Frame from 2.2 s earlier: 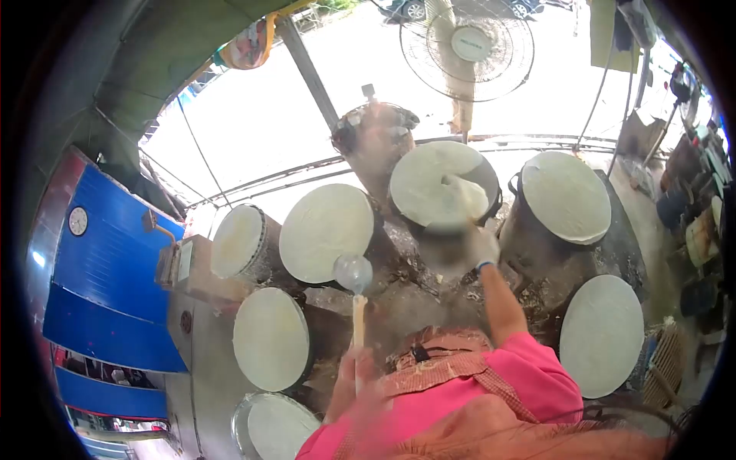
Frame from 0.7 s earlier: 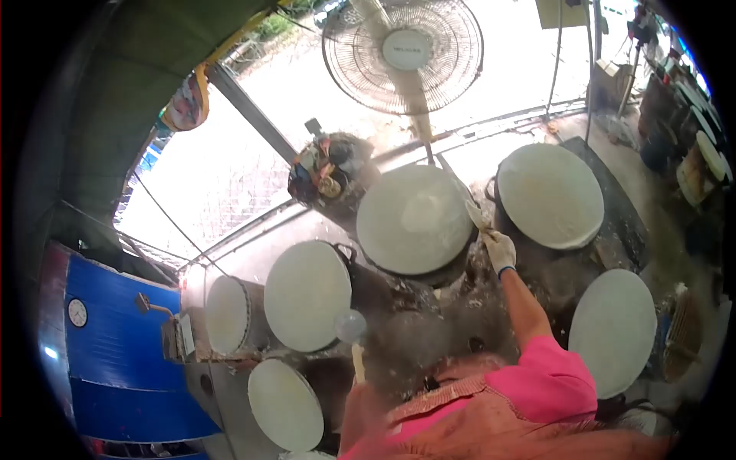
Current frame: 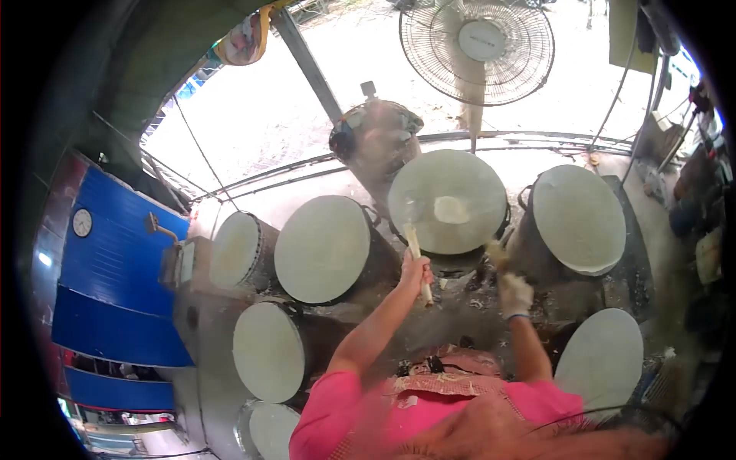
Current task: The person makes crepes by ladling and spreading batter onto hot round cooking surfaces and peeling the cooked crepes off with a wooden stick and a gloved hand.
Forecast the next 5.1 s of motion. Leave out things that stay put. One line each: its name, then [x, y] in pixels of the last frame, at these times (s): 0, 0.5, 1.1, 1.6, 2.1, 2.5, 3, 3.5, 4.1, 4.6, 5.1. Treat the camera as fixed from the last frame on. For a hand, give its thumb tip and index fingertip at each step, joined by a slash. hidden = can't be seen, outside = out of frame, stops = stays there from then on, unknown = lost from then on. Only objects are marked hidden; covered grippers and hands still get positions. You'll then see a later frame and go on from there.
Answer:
metal ladle with wooden handle: [413, 244] [404, 283] [504, 224] [533, 193] [509, 178] [470, 197] [391, 350] outside [311, 459] outside outside
long wooden spreading stick: [495, 251] [453, 236] [566, 233] [559, 225] [561, 223] [555, 237] [470, 263] [332, 341] [335, 359] [311, 403] [315, 410]
left hand: [429, 259]/[420, 249] [400, 295]/[402, 297] [503, 231]/[498, 238] [540, 202]/[535, 202] [508, 186]/[501, 190] [464, 206]/[466, 215] [394, 356]/[390, 369] outside outside outside outside
right hand: [502, 280]/[508, 282] [481, 300]/[487, 296] [567, 286]/[569, 280] [564, 267]/[568, 269] [561, 263]/[563, 263] [558, 269]/[562, 272] [509, 312]/[505, 305] [373, 349]/[381, 343] [374, 349]/[376, 338] [313, 360]/[305, 356] [290, 366]/[287, 366]

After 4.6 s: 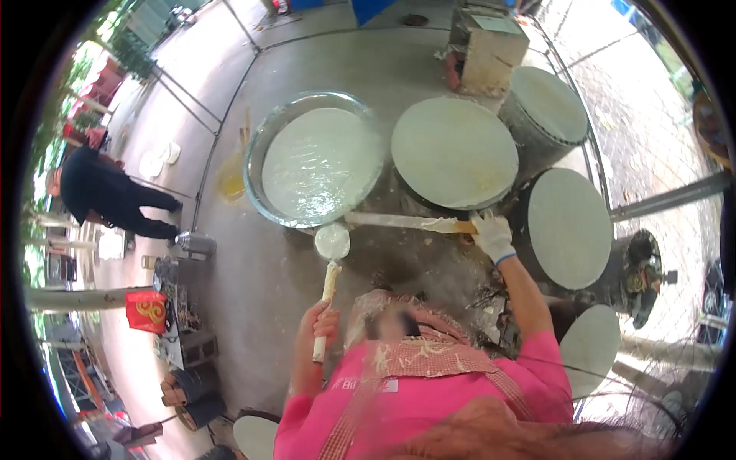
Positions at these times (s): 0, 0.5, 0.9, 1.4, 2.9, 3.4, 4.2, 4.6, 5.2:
metal ladle with wooden handle: [329, 285] [292, 282] [287, 258] [283, 236] [395, 173] [409, 169] [372, 192] [317, 211] [328, 198]
long wooden spreading stick: [414, 223] [401, 225] [399, 175] [455, 71] [605, 125] [598, 133] [602, 28] [437, 35] [478, 176]
thin round crepe: [454, 153] [453, 151] [452, 151] [466, 120] [548, 104] [546, 107] [584, 106] [533, 110] [459, 159]
left hand: [325, 301]/[335, 292] [290, 298]/[300, 286] [283, 272]/[293, 262] [280, 249]/[275, 259] [394, 183]/[408, 176] [401, 181]/[414, 173] [369, 206]/[377, 194] [313, 224]/[323, 214] [324, 207]/[320, 214]
right hand: [477, 234]/[478, 222] [463, 199]/[460, 193] [470, 171]/[467, 159] [509, 125]/[514, 120] [584, 134]/[580, 134] [570, 136]/[566, 139] [607, 59]/[609, 68] [481, 77]/[487, 78] [483, 221]/[488, 222]

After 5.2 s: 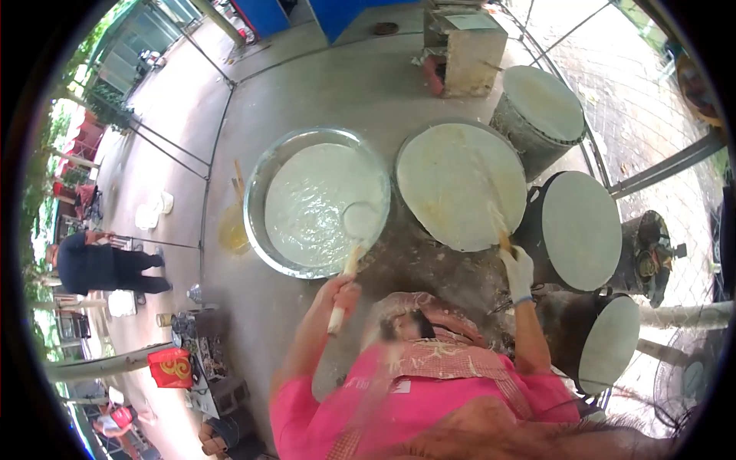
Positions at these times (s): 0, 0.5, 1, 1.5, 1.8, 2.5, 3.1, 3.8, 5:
metal ladle with wooden handle: [351, 264] [423, 195] [394, 197] [349, 244] [427, 285] [525, 416] [566, 410] [564, 413] [496, 458]
long wooden spreading stick: [492, 205] [477, 224] [477, 222] [449, 245] [507, 298] [566, 434] [595, 454] hidden outside
thin round crepe: hidden hidden hidden hidden [570, 446] [570, 446] [583, 450] outside outside
left hand: [349, 275]/[346, 283] [434, 204]/[427, 209] [390, 203]/[382, 216] [335, 255]/[333, 269] [412, 299]/[399, 304] [520, 411]/[518, 416] [568, 404]/[565, 408] [573, 409]/[569, 412] [490, 455]/[489, 454]
right hand: [503, 252]/[508, 249] [497, 264]/[499, 256] [486, 263]/[490, 264] [457, 283]/[462, 280] [495, 356]/[495, 349] outside outside outside outside

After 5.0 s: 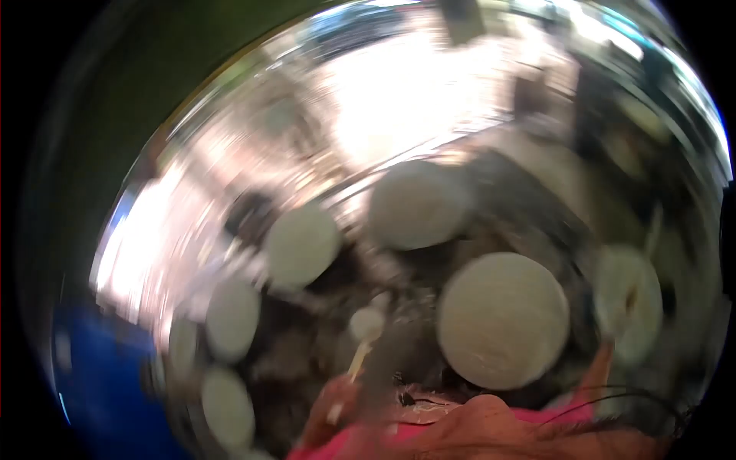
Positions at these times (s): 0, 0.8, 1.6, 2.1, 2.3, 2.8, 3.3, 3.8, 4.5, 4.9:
metal ladle with wooden handle: [358, 361] outside hidden outside outside [302, 303] [394, 193] [354, 137] [325, 228] [332, 233]
long wooden spreading stick: [644, 264] outside outside outside [218, 445] [405, 309] [430, 220] [426, 199] [399, 197] [398, 195]
left hand: [340, 379]/[345, 378] outside unknown
right hand: [625, 293]/[628, 293] outside outside outside [244, 446]/[247, 443] [447, 343]/[461, 342] [441, 253]/[446, 253] [424, 216]/[426, 217] [400, 225]/[405, 226] [416, 222]/[416, 223]

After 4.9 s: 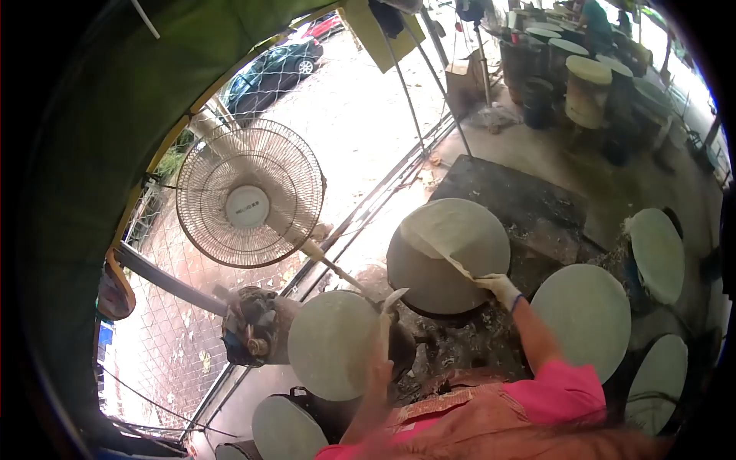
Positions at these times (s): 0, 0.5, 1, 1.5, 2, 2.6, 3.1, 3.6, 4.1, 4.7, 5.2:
metal ladle with wooden handle: [385, 328] [387, 331] [380, 362] [373, 377] [365, 396] [340, 412] [330, 419] [352, 401] [350, 387] [347, 387] [374, 352]
long wooden spreading stick: [445, 256] [470, 232] [439, 233] [418, 249] [421, 264] [423, 331] [452, 323] [493, 289] [491, 219] [468, 284] [496, 267]
left hand: [391, 360]/[381, 341] [393, 360]/[380, 344] [395, 393]/[380, 377] [390, 406]/[374, 390] [383, 420]/[367, 404] [350, 441]/[340, 420] [344, 448]/[340, 434] [361, 427]/[359, 420] [360, 420]/[360, 418] [354, 421]/[352, 427] [376, 370]/[370, 381]
right hand: [479, 280]/[477, 280] [494, 246]/[493, 251] [475, 236]/[479, 242] [471, 248]/[465, 246] [471, 256]/[465, 257] [434, 352]/[437, 346] [464, 348]/[466, 349] [495, 312]/[498, 309] [502, 254]/[501, 257] [484, 318]/[485, 315] [518, 295]/[521, 296]

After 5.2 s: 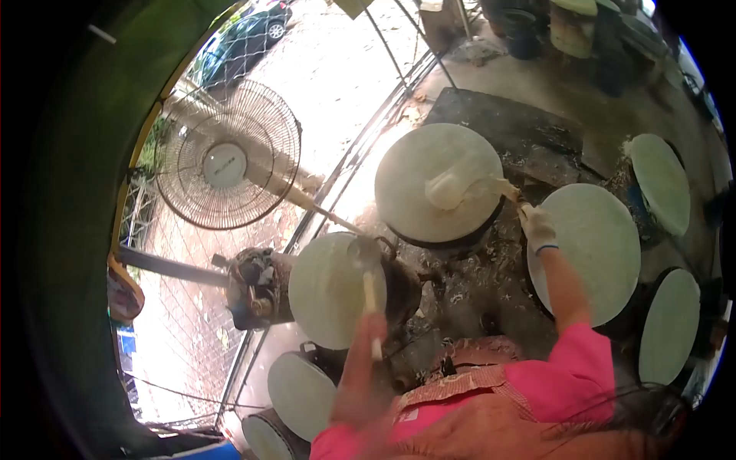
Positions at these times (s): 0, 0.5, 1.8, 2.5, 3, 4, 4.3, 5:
metal ladle with wooden handle: [369, 290] [429, 236] outside outside outside outside outside hidden
long wooden spreading stick: [489, 187] [467, 231] outside outside [233, 407] outside outside outside
thin round crepe: hidden hidden outside outside [272, 437] outside stops
left hand: [375, 309]/[369, 322] [441, 242]/[437, 249] outside outside outside outside outside unknown
right hand: [516, 216]/[519, 216] [489, 262]/[493, 259] outside outside [258, 419]/[263, 416] outside outside outside

